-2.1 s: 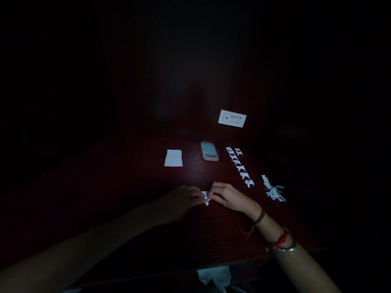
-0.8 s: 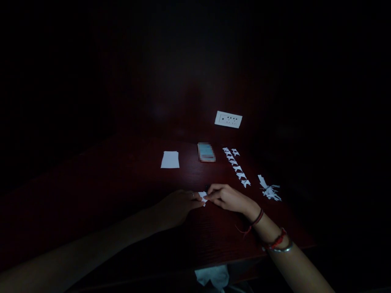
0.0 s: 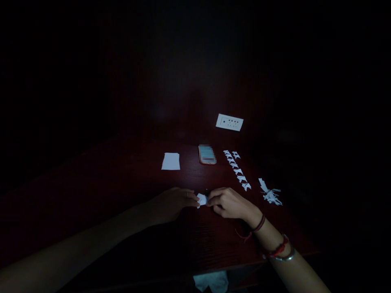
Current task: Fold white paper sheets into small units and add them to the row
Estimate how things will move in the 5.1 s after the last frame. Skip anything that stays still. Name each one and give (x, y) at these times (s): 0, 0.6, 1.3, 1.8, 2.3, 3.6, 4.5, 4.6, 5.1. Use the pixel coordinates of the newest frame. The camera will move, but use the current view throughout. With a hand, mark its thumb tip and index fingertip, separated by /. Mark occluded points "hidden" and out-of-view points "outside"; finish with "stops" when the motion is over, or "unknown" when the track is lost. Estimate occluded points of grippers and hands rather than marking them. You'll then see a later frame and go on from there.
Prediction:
left hand: (184, 204)/(201, 206) (186, 205)/(202, 207) (189, 206)/(202, 207) (188, 207)/(202, 206) (184, 209)/(201, 204) (187, 210)/(201, 206) (187, 209)/(200, 208) (185, 207)/(198, 208) (178, 190)/(189, 190)
right hand: (215, 206)/(206, 209) (214, 200)/(206, 202) (202, 196)/(198, 194) (203, 198)/(198, 193) (204, 197)/(199, 199) (210, 201)/(203, 202) (217, 198)/(206, 201) (216, 194)/(206, 196) (202, 208)/(195, 196)

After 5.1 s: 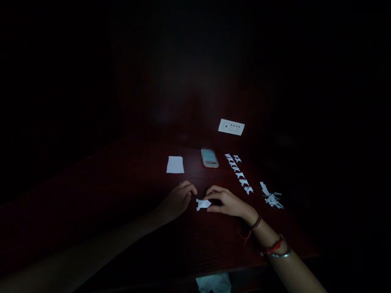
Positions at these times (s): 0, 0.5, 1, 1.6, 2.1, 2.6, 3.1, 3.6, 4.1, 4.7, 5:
small folded white paper unit: (203, 204) (205, 206) (204, 197) (210, 192) (213, 193) (242, 168) (242, 160) (240, 162) stops
left hand: (187, 194)/(197, 195) (183, 185)/(189, 186) (182, 186)/(189, 187) (182, 184)/(188, 186) (182, 183)/(188, 185) (212, 175)/(220, 175) (228, 164)/(233, 163) (227, 162)/(232, 161) (208, 151)/(208, 148) (194, 173)/(195, 166) (195, 183)/(198, 178)
right hand: (210, 213)/(203, 201) (207, 197)/(207, 188) (212, 196)/(205, 182) (214, 199)/(207, 176) (217, 198)/(208, 177) (243, 173)/(239, 162) (245, 164)/(241, 157) (243, 164)/(239, 158) (237, 159)/(233, 158) (213, 193)/(208, 187) (214, 192)/(211, 192)

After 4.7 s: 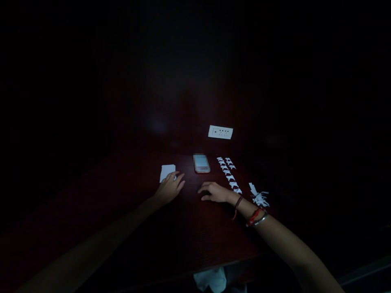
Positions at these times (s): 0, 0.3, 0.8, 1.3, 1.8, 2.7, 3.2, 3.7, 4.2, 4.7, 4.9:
single white paper sheet: hidden hidden hidden hidden hidden (166, 174) (165, 174) (177, 159) (186, 192) stops
left hand: (184, 182)/(185, 174) (186, 190)/(188, 185) (190, 191)/(193, 187) (238, 186)/(242, 184) (234, 187)/(237, 184) (159, 182)/(161, 174) (158, 179)/(159, 181) (163, 185)/(164, 175) (160, 182)/(164, 178) (165, 188)/(167, 178) (166, 185)/(169, 178)
right hand: (202, 199)/(198, 194) (203, 198)/(201, 198) (213, 191)/(209, 193) (256, 190)/(255, 189) (258, 190)/(255, 189) (170, 182)/(168, 180) (168, 184)/(167, 181) (187, 160)/(184, 158) (199, 199)/(192, 200) stops

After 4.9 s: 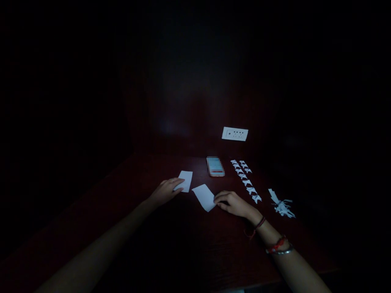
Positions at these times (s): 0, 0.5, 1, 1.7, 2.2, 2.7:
single white paper sheet: (205, 197) (215, 203) (219, 207) (214, 198) (232, 221) (226, 212)
left hand: (183, 188)/(185, 180) (203, 213)/(211, 205) (205, 215)/(214, 207) (203, 209)/(209, 197) (205, 211)/(216, 202) (206, 215)/(215, 210)
right hand: (219, 204)/(213, 205) (223, 207)/(219, 202) (223, 193)/(221, 186) (221, 208)/(217, 210) (223, 199)/(224, 187) (225, 203)/(222, 187)

